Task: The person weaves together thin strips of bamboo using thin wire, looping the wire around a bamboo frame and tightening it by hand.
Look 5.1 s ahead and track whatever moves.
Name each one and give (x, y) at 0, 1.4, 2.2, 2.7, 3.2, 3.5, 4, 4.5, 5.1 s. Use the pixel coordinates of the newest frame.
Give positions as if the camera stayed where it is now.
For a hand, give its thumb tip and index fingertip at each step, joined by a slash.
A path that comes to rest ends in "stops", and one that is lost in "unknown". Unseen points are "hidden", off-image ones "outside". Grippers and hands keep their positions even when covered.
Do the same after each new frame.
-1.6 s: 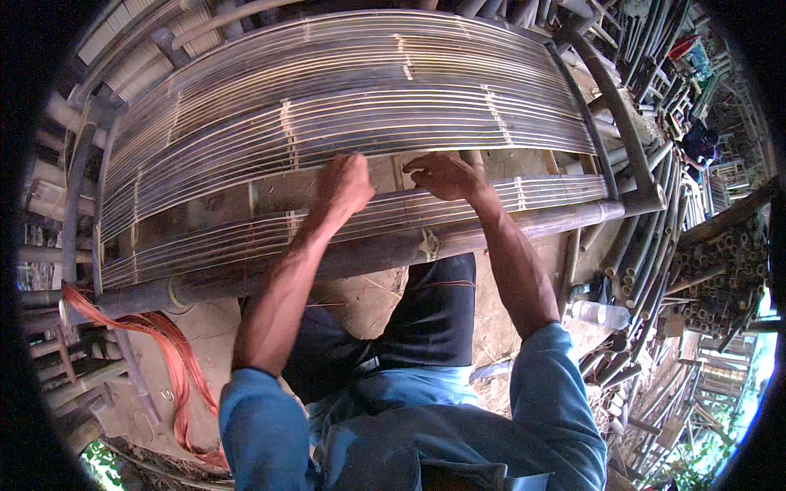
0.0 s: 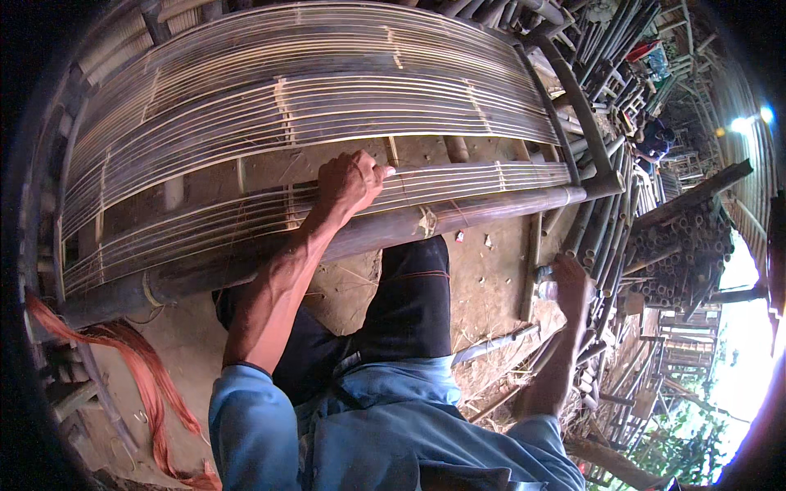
thin orange wire: (452, 206) (407, 198) (372, 308) stops
thin orange wire: hidden hidden (225, 257) (222, 238) (252, 219) (244, 217) (199, 192) (200, 231) (230, 214)
left hand: (399, 168)/(370, 187) (389, 175)/(367, 185) (195, 298)/(199, 306) (58, 280)/(53, 254) (237, 184)/(236, 183) (218, 178)/(226, 143) (141, 236)/(134, 218) (132, 484)/(128, 488) (207, 256)/(202, 255)
right hand: (561, 274)/(566, 268) (373, 243)/(410, 261) (355, 300)/(358, 288) (288, 172)/(281, 163) (268, 181)/(260, 181) (266, 166)/(258, 169) (289, 147)/(282, 148) (284, 162)/(286, 156) (283, 175)/(291, 169)

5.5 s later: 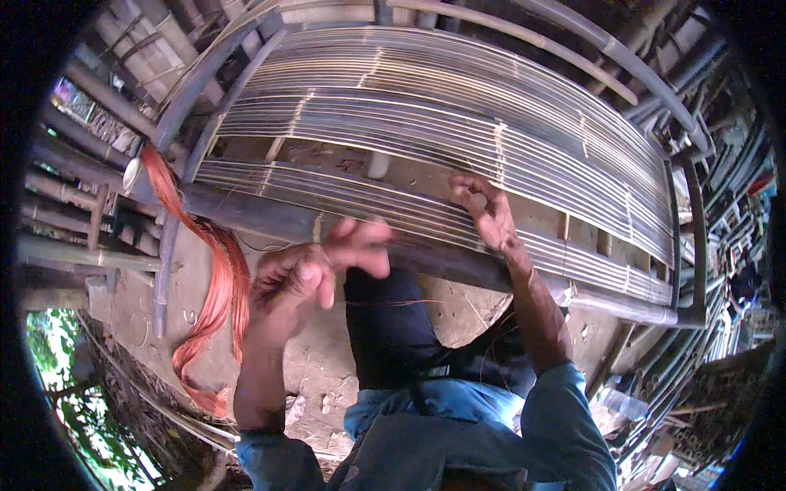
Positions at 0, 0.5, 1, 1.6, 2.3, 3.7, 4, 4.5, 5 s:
thin orange wire: (411, 233) (402, 302) (376, 239) (389, 229) (384, 305) stops
thin orange wire: hidden hidden hidden hidden hidden (265, 215) (199, 206) (295, 163) (271, 148)
left hand: (322, 262)/(334, 297) (386, 351)/(373, 353) (342, 259)/(332, 260) (283, 218)/(262, 208) (219, 260)/(220, 254) (221, 256)/(226, 250) (85, 282)/(83, 268) (285, 153)/(278, 151) (242, 148)/(253, 124)
right hand: (461, 194)/(456, 186) (434, 248)/(450, 252) (418, 232)/(433, 241) (417, 234)/(421, 245) (408, 210)/(412, 203) (312, 163)/(323, 169) (295, 159)/(308, 156) (300, 164)/(298, 162) (291, 141)/(290, 146)

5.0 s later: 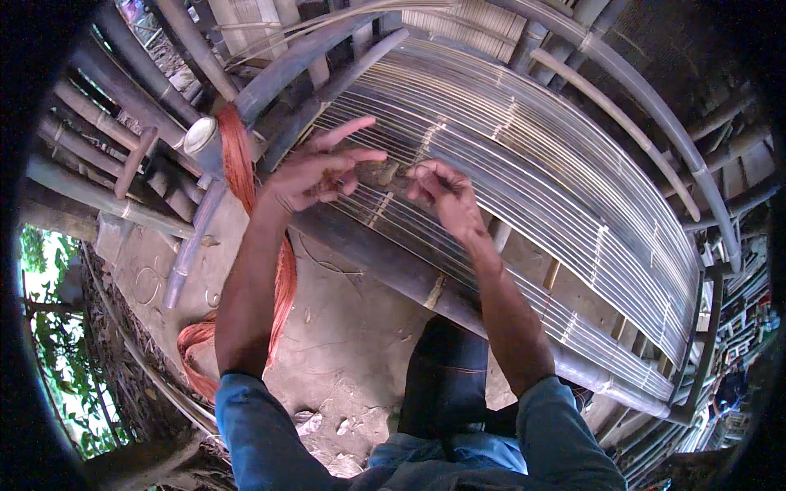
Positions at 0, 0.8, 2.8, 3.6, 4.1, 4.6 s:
thin orange wire: (391, 178) (325, 227) hidden hidden hidden hidden
long thin bamboo strip: hidden hidden (482, 232) (523, 279) (524, 256) (480, 283)
left hand: (362, 168)/(373, 139) (143, 336)/(142, 327) (451, 366)/(447, 352) (425, 297)/(441, 277) (314, 259)/(283, 234) (365, 215)/(350, 200)
right hand: (415, 177)/(408, 181) (412, 191)/(403, 180) (489, 211)/(485, 196) (477, 227)/(482, 213) (543, 265)/(544, 258) (433, 310)/(432, 264)

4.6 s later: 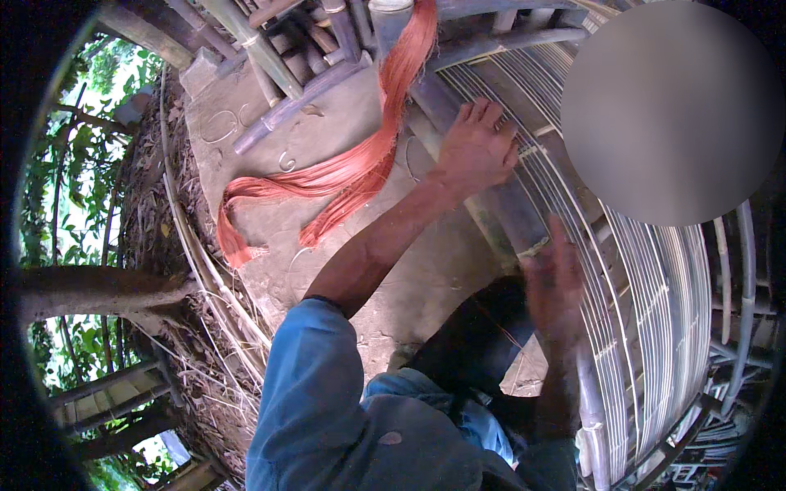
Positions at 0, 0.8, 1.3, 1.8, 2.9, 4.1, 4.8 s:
long thin bamboo strip: (599, 252) (609, 242) (593, 239) (595, 240) (596, 247) (607, 277) (616, 293)
left hand: (514, 150)/(509, 130) (516, 128)/(514, 99) (514, 127)/(505, 104) (510, 128)/(508, 105) (507, 87)/(509, 80) (530, 157)/(526, 132) (521, 150)/(516, 114)
right hand: (532, 261)/(557, 220) (631, 323)/(638, 322) (612, 329)/(614, 330) (610, 321)/(611, 326) (592, 263)/(595, 259) (582, 215)/(586, 213) (668, 352)/(676, 343)

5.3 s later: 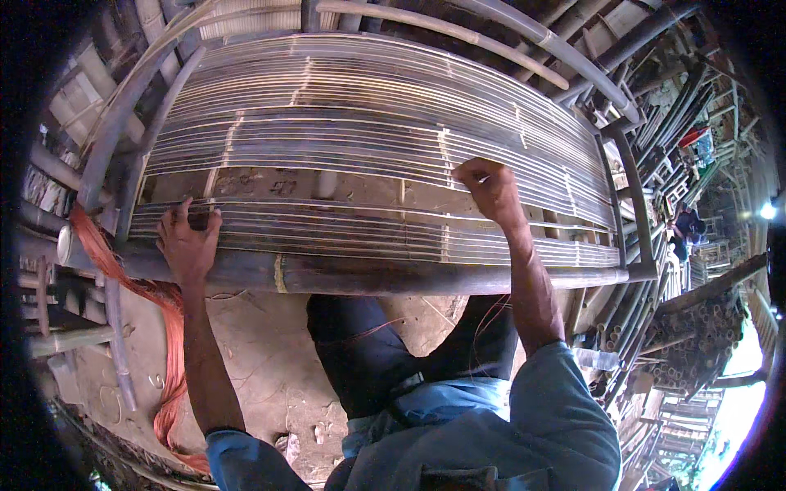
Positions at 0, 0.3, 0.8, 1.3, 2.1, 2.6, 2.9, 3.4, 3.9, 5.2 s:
thin orange wire: hidden hidden hidden (217, 216) (165, 282) (200, 194) (225, 197) (202, 211) (176, 248) (189, 246)
long thin bamboo strip: (387, 211) (393, 204) (376, 206) (320, 206) (328, 202) stops
left hand: (212, 216)/(188, 199) (215, 214)/(190, 196) (216, 213)/(190, 199) (208, 222)/(187, 215) (88, 430)/(86, 418) (160, 185)/(161, 175) (214, 184)/(210, 183) (194, 218)/(187, 167) (105, 389)/(106, 392) (104, 311)/(117, 303)
right hand: (456, 175)/(455, 175) (439, 198)/(437, 196) (359, 185)/(361, 183) (360, 177)/(360, 174) (318, 184)/(320, 178) (240, 185)/(241, 182) (230, 190)/(235, 186) (215, 199)/(208, 194) (240, 178)/(238, 168) (270, 203)/(276, 199)

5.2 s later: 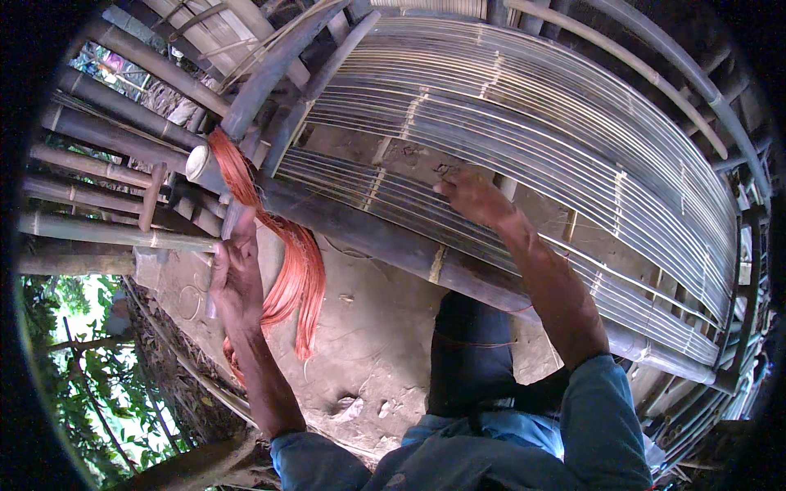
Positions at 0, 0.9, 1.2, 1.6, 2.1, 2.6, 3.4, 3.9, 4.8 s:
thin orange wire: (476, 344) (476, 344) (476, 344) (476, 344) (476, 344) (476, 344) (476, 344) (476, 344) (477, 288)
long thin bamboo strip: (534, 236) (616, 274) (672, 308) (683, 310) (680, 311) (671, 311) (628, 293) (575, 267) (540, 224)
left hand: (225, 240)/(244, 237) (434, 298)/(422, 281) (527, 262)/(526, 227) (581, 256)/(576, 232) (600, 260)/(582, 251) (581, 249)/(562, 247) (513, 244)/(500, 211) (525, 280)/(522, 270) (452, 345)/(443, 345)
right hand: (437, 188)/(442, 184) (656, 282)/(664, 276) (685, 298)/(695, 295) (700, 309)/(701, 311) (700, 314)/(700, 319) (703, 319)/(706, 322) (712, 336)/(714, 332) (707, 339)/(712, 334) (662, 304)/(666, 299)

